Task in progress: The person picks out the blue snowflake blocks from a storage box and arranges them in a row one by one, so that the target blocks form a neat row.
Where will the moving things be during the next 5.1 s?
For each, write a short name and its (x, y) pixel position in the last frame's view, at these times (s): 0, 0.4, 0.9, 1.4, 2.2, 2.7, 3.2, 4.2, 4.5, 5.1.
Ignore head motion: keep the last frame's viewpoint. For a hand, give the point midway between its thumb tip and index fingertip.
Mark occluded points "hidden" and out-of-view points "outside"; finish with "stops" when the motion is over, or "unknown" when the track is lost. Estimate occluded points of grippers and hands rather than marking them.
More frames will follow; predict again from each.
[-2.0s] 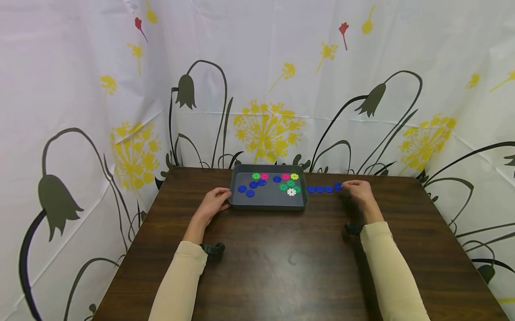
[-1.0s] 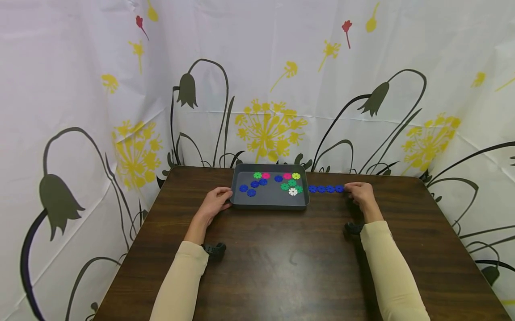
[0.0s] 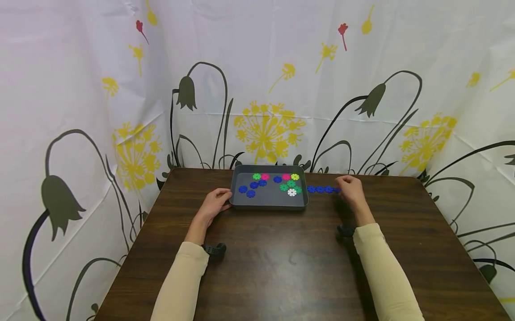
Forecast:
blue snowflake block: (251, 193) (251, 193) (251, 193) (251, 193) (251, 193) (250, 195) (250, 195) (255, 191) (261, 187) (273, 184)
right hand: (324, 179) (304, 174) (276, 177) (260, 180) (241, 191) (241, 193) (241, 195) (248, 190) (253, 187) (265, 183)

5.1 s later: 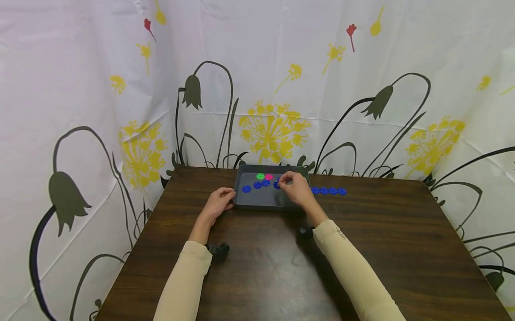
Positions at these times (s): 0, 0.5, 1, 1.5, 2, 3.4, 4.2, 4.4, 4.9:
blue snowflake block: (277, 185) (294, 181) (310, 179) (328, 175) (347, 177) (350, 190) stops
right hand: (269, 184) (287, 180) (303, 177) (321, 174) (339, 177) (343, 189) (348, 186) (345, 184) (321, 177)

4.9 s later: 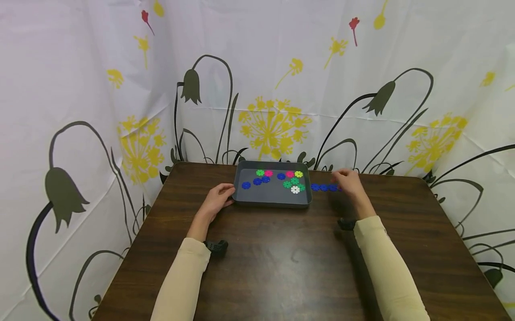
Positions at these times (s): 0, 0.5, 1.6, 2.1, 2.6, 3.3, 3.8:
right hand: (321, 174) (286, 170) (269, 171) (270, 175) stops

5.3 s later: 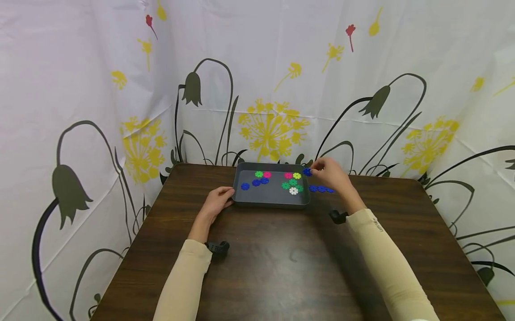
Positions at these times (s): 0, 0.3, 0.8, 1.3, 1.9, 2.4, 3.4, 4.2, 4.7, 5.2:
blue snowflake block: (307, 172) (316, 174) (331, 179) (351, 180) (359, 188) stops
right hand: (301, 170) (309, 172) (323, 176) (343, 178) (348, 187) (348, 188) (342, 177) (289, 169) (266, 173) (256, 179)

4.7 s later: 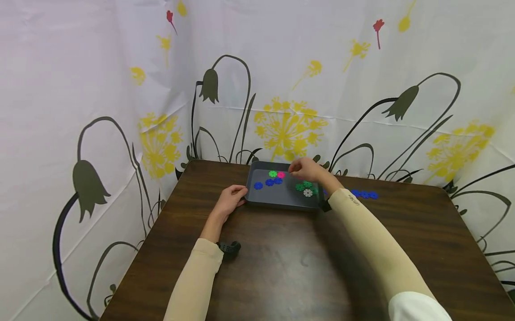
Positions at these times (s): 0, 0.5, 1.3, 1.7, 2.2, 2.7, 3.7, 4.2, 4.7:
blue snowflake block: (278, 181) (278, 181) (277, 182) (278, 182) (279, 183) (279, 183) (283, 179) (295, 179) (309, 176)
right hand: (280, 173) (270, 179) (269, 181) (270, 182) (270, 182) (270, 181) (275, 177) (286, 177) (302, 175)

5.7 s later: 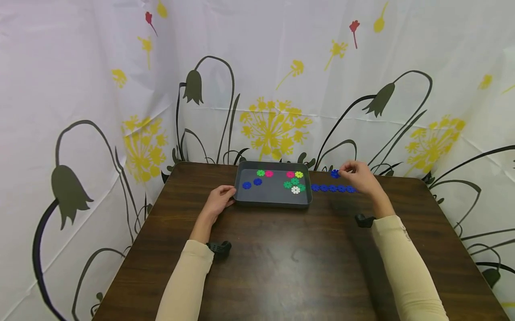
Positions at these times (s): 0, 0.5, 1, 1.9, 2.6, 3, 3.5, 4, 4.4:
blue snowflake block: (335, 174) (355, 177) (369, 184) (368, 188) stops
right hand: (327, 172) (348, 175) (360, 184) (358, 188) (361, 188) (353, 182) (326, 173) (295, 165) (281, 167)

